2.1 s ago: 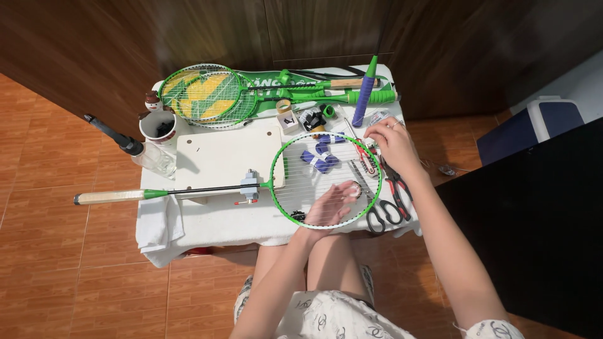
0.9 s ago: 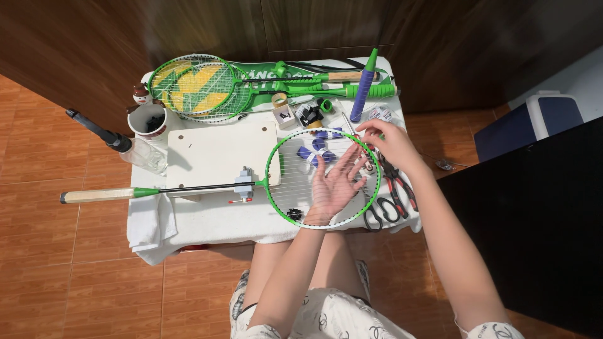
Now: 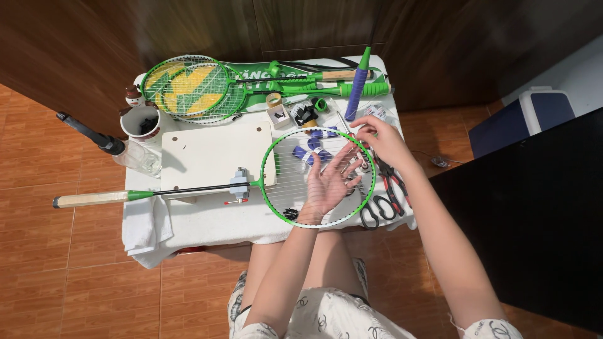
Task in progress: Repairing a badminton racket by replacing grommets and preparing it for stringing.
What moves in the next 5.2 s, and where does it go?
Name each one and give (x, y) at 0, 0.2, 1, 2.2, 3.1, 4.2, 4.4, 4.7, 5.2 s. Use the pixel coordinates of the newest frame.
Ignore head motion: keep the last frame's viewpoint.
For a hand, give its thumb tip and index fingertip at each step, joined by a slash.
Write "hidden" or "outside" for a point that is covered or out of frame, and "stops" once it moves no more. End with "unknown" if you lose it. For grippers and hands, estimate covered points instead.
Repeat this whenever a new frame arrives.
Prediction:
thin white racket string: (355, 137) (353, 138) (351, 141) (348, 149) (343, 157) (348, 163) (347, 165) (345, 169) (344, 173)
left hand: (311, 151)/(351, 145) (310, 152)/(351, 145) (308, 155)/(348, 148) (311, 159)/(348, 153) (307, 165)/(345, 157) (305, 170)/(346, 167) (304, 171)/(347, 169) stops
right hand: (358, 135)/(354, 126) (355, 141)/(350, 129) (350, 144)/(346, 127) (347, 153)/(338, 119) (344, 162)/(335, 128) (345, 175)/(332, 135) (348, 172)/(335, 133) (346, 176)/(334, 138) (348, 180)/(348, 178)

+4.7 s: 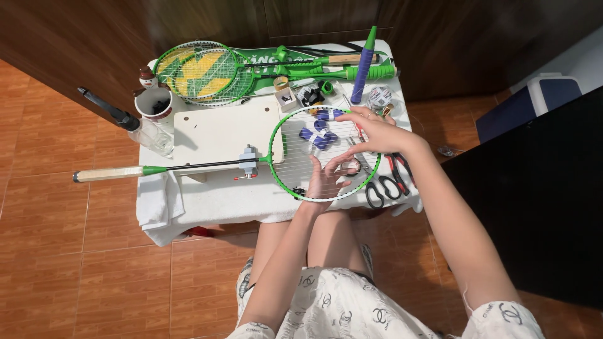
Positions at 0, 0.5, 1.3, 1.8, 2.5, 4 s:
thin white racket string: (348, 151) (347, 154) (352, 153) (353, 150) (351, 155) (359, 165)
right hand: (348, 157)/(337, 120) (350, 160)/(350, 159) (353, 157)/(356, 154) (354, 156)/(359, 152) (354, 163)/(358, 154) (362, 169)/(360, 165)

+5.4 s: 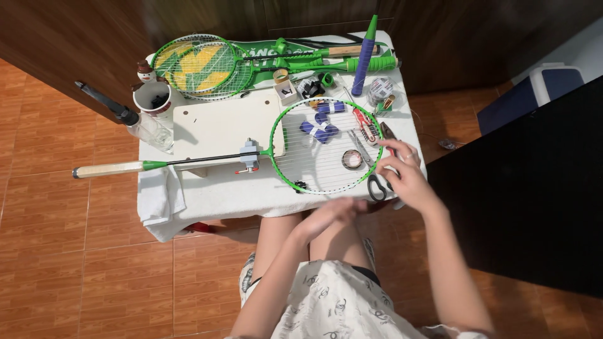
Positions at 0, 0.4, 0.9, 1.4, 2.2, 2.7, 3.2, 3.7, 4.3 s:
thin white racket string: (377, 169) (378, 188) (379, 177) (380, 180) (376, 168) (440, 198) (425, 193) (402, 199) (436, 186)
left hand: (342, 192)/(361, 199) (370, 193)/(376, 183) (364, 171)/(366, 166) (360, 170)/(367, 164) (373, 169)/(373, 154) (272, 129)/(264, 122) (277, 135)/(274, 149) stops
right hand: (380, 173)/(380, 173) (378, 188)/(383, 189) (391, 183)/(388, 176) (398, 183)/(390, 179) (379, 172)/(375, 173) (513, 238)/(516, 232) (476, 202)/(467, 191) (407, 198)/(404, 202) (475, 203)/(478, 198)

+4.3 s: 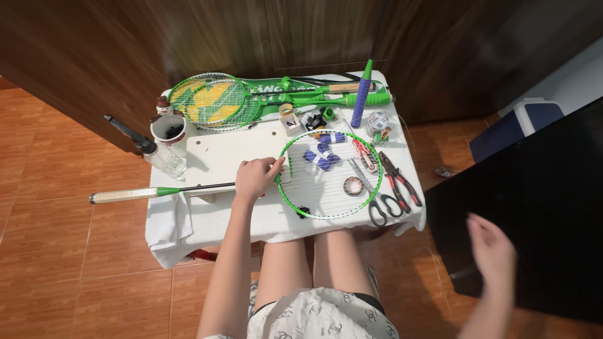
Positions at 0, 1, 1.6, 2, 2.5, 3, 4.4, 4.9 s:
thin white racket string: (433, 209) (433, 215) (402, 232) (431, 230) (380, 206) (436, 235) (386, 194) (418, 238)
right hand: (472, 226)/(474, 221) (475, 231)/(473, 231) (412, 236)/(406, 239) (472, 261)/(472, 260) (383, 208)/(377, 208) (478, 270)/(479, 271) (395, 201)/(391, 196) (446, 268)/(445, 263)

